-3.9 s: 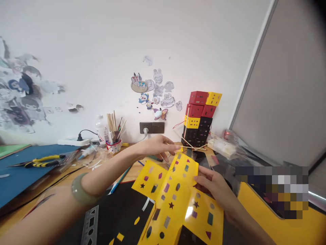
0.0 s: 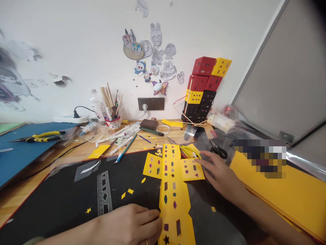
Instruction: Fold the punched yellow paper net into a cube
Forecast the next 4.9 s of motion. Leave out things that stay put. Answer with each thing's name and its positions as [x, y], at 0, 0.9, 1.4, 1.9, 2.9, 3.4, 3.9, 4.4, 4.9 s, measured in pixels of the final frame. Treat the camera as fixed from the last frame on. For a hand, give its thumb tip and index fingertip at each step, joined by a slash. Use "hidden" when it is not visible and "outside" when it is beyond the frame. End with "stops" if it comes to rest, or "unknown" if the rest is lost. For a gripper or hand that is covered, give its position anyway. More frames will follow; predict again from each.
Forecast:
punched yellow paper cube net: [173, 186] [164, 180] [159, 181] [157, 181] [156, 171] [156, 163] [155, 159] [152, 155] [153, 154]
left hand: [157, 238]/[167, 235] [114, 157]/[114, 154] [136, 201]/[145, 199] [135, 201]/[148, 197] [157, 181]/[160, 178] [151, 162]/[149, 160] [149, 156]/[146, 151] [151, 153]/[145, 142] [154, 151]/[146, 140]
right hand: [209, 169]/[197, 162] [181, 206]/[172, 196] [196, 186]/[190, 180] [192, 217]/[189, 216] [179, 184]/[178, 189] [181, 183]/[178, 168] [182, 155]/[177, 155] [171, 148]/[168, 151] [166, 146]/[163, 151]

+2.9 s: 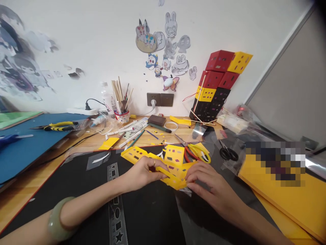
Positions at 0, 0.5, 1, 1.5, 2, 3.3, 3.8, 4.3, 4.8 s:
punched yellow paper cube net: [166, 167] [166, 159] [166, 156] [164, 151] [165, 150] [167, 156] [167, 157] [174, 133] [172, 133]
left hand: [167, 177]/[170, 174] [162, 158]/[159, 155] [161, 152]/[157, 147] [163, 149]/[157, 137] [167, 147]/[158, 136] [168, 152]/[161, 140] [172, 153]/[163, 141] [166, 147]/[161, 132] [161, 144]/[160, 134]
right hand: [190, 183]/[188, 187] [191, 181]/[188, 166] [194, 154]/[189, 153] [183, 145]/[180, 148] [178, 143]/[174, 148] [177, 148]/[171, 151] [176, 151]/[176, 159] [186, 127]/[180, 128] [182, 136]/[178, 131]

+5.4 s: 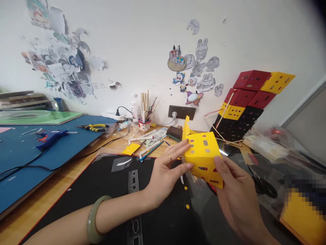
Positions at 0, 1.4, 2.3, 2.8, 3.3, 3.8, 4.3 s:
punched yellow paper cube net: [202, 155] [196, 148] [184, 135] [183, 140] [186, 165] [181, 169] [183, 173]
left hand: [192, 165]/[191, 146] [184, 143]/[183, 146] [169, 128]/[172, 128] [167, 135]/[166, 134] [163, 154]/[163, 154] [171, 165]/[176, 163] [173, 158]/[176, 157]
right hand: [216, 157]/[209, 151] [197, 185]/[209, 159] outside outside unknown

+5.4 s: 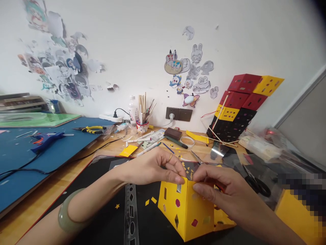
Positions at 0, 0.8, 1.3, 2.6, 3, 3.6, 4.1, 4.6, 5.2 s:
punched yellow paper cube net: [190, 208] [193, 215] [189, 184] [189, 203] [189, 198] [197, 165] [204, 161] [194, 144] [189, 137]
left hand: [185, 183]/[185, 185] [192, 188]/[187, 179] [178, 147]/[177, 148] [191, 179]/[194, 179] [193, 184]/[197, 182] [199, 191]/[189, 138] [204, 198]/[185, 133] [176, 160]/[187, 152] [197, 176]/[184, 138]
right hand: [192, 184]/[194, 192] [192, 187]/[194, 195] [209, 185]/[195, 179] [194, 195]/[189, 200] [192, 194]/[186, 193] [208, 172]/[201, 167] [208, 182]/[205, 177] [220, 181]/[209, 155] [192, 176]/[187, 176]

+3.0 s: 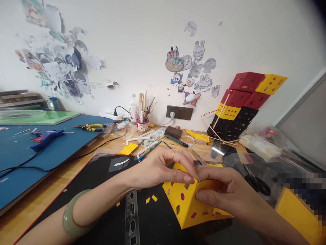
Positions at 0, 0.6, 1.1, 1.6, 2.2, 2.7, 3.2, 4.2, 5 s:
punched yellow paper cube net: [191, 197] [199, 164] [207, 160] [197, 142] [191, 136] [211, 142] [215, 153] [200, 182] [207, 185]
left hand: [195, 183]/[200, 181] [201, 190]/[191, 137] [206, 198]/[187, 132] [177, 159]/[189, 151] [200, 176]/[186, 137] [190, 178]/[191, 137] [179, 145]/[186, 148] [179, 149]/[188, 149] [183, 167]/[196, 143]
right hand: [194, 193]/[188, 192] [210, 172]/[203, 166] [211, 181]/[208, 176] [223, 180]/[212, 154] [194, 175]/[189, 175] [262, 140]/[262, 121] [322, 195]/[224, 132] [215, 170]/[202, 151] [230, 201]/[210, 185]

